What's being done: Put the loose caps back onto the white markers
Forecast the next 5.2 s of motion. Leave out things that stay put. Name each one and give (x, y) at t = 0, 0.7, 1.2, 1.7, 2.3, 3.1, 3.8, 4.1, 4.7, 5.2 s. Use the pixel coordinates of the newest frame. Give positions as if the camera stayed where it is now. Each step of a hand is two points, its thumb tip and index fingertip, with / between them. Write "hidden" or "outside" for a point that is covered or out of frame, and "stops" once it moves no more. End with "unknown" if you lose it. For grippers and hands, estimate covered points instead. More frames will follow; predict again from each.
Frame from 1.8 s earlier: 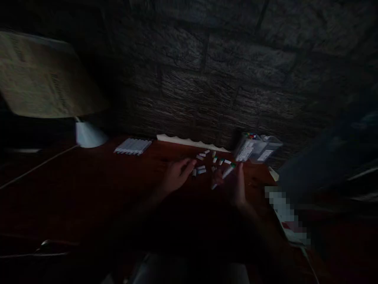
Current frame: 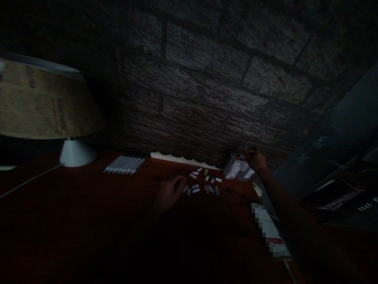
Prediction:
white dual-tip marker: (139, 166) (139, 166) (154, 169) (168, 172) (205, 184) (214, 183) (214, 184) (219, 183) (218, 188) (212, 191)
left hand: (185, 180)/(187, 181) (183, 177)/(183, 177) (147, 169)/(142, 169) (166, 175)/(167, 174) (196, 188)/(196, 188) (192, 197)/(193, 189) (186, 186)/(188, 183) (189, 195)/(191, 195) (195, 193)/(195, 190) (195, 195)/(195, 190)
right hand: (245, 152)/(248, 150) (236, 157)/(232, 163) (212, 182)/(212, 194) (208, 184)/(208, 194) (214, 178)/(208, 178) (222, 176)/(217, 175) (220, 176)/(215, 176) (214, 179)/(212, 181) (206, 188)/(206, 185) (202, 192)/(202, 188)

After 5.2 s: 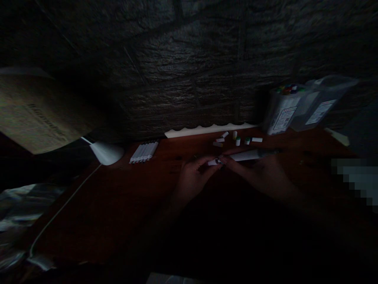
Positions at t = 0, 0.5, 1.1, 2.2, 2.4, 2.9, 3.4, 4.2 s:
white dual-tip marker: (245, 156) (241, 157) (252, 145) (257, 141) (258, 140) (257, 140) (256, 142) (275, 127)
left hand: (219, 167)/(219, 160) (220, 168)/(222, 162) (218, 165)/(217, 159) (218, 165)/(215, 160) (218, 164)/(214, 160) (217, 164)/(217, 158) (206, 159)/(210, 152) (226, 155)/(227, 157)
right hand: (226, 163)/(224, 157) (224, 165)/(221, 160) (232, 150)/(231, 145) (240, 144)/(237, 143) (240, 143)/(238, 141) (239, 143)/(236, 142) (249, 132)/(244, 143) (273, 117)/(261, 132)

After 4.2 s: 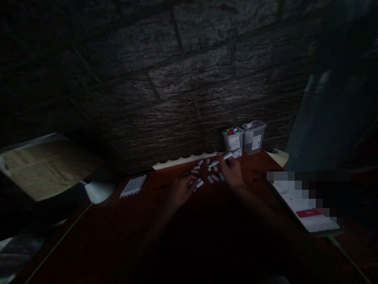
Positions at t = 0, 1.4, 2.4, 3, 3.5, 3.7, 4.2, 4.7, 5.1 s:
white dual-tip marker: (223, 159) (208, 167) (221, 161) (215, 167) (201, 173) (201, 173) (202, 175) (195, 175) (199, 182)
white cap with green end: hidden (190, 172) hidden hidden (182, 173) (185, 175) (192, 180) (193, 191) (198, 200)
left hand: (197, 182)/(200, 183) (189, 172)/(191, 172) (163, 179)/(164, 175) (129, 241)/(131, 240) (180, 172)/(179, 172) (183, 176)/(183, 175) (188, 181)/(190, 178) (194, 186)/(200, 185) (198, 192)/(203, 185)
right hand: (219, 155)/(218, 163) (202, 165)/(203, 167) (214, 157)/(220, 168) (207, 166)/(212, 175) (196, 176)/(196, 172) (197, 175)/(197, 172) (197, 175)/(198, 178) (213, 159)/(214, 157) (215, 169)/(213, 166)

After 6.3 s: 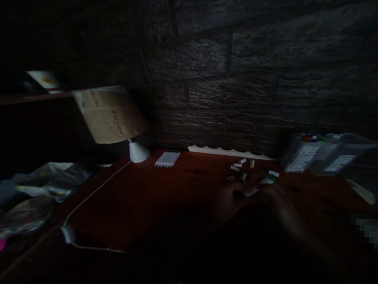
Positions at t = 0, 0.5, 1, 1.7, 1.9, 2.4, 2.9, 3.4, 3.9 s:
white dual-tip marker: (252, 192) (270, 193) (256, 186) (239, 178) (244, 183) (278, 188) (272, 184) outside hidden
white cap with green end: (258, 208) (260, 205) (243, 187) (223, 165) (235, 175) (268, 202) (267, 199) hidden hidden
white cap with green end: (268, 180) (276, 184) (270, 188) (262, 193) (271, 189) (293, 178) (281, 174) outside hidden
left hand: (254, 200)/(249, 193) (251, 204)/(249, 188) (253, 205)/(253, 199) (231, 167)/(228, 164) (239, 176)/(241, 169) (232, 173)/(240, 170) (232, 174)/(240, 174) (229, 172)/(238, 173) (229, 171)/(239, 173)
right hand: (257, 182)/(251, 185) (278, 172)/(271, 193) unknown

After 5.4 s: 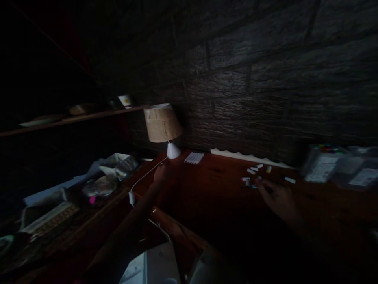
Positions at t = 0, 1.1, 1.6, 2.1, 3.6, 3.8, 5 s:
white dual-tip marker with yellow ends: hidden (228, 154) (236, 162) (238, 167) (239, 173) (240, 176) (239, 193)
white cap with yellow end: (269, 170) (269, 170) (269, 170) (269, 170) (268, 165) (271, 166) (258, 178)
left hand: (174, 167)/(172, 164) (228, 157)/(229, 161) (238, 168)/(239, 168) (240, 170)/(243, 165) (243, 173)/(246, 175) (245, 177)/(248, 179) (249, 190)/(255, 194)
right hand: (257, 182)/(255, 187) (267, 174)/(263, 178) (257, 186)/(251, 183) (256, 180)/(254, 175) (268, 166)/(269, 165) (272, 165)/(270, 164) (260, 170)/(251, 172)

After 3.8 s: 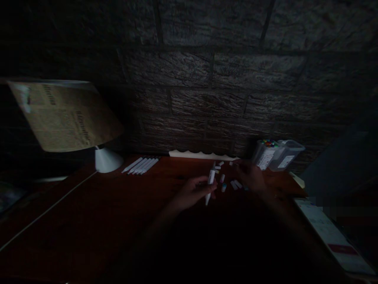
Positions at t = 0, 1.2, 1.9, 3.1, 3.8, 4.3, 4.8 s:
white dual-tip marker with yellow ends: (210, 184) (212, 206) (220, 193) (188, 180) (184, 179) (185, 179) (205, 181)
white cap with yellow end: (232, 164) (228, 181) (228, 187) (180, 167) (172, 172) (173, 172) (193, 174)
white cap with yellow end: (215, 170) (215, 170) (215, 170) (225, 184) (216, 189) (214, 193) (219, 189)
left hand: (216, 186)/(218, 185) (222, 200)/(227, 201) (221, 197)/(225, 193) (171, 160)/(184, 182) (167, 164)/(178, 181) (174, 164)/(180, 180) (190, 167)/(200, 168)
right hand: (234, 164)/(232, 162) (230, 174)/(221, 177) (231, 181)/(224, 186) (223, 189)/(223, 184) (216, 194)/(213, 186) (215, 197)/(210, 192) (219, 188)/(212, 191)

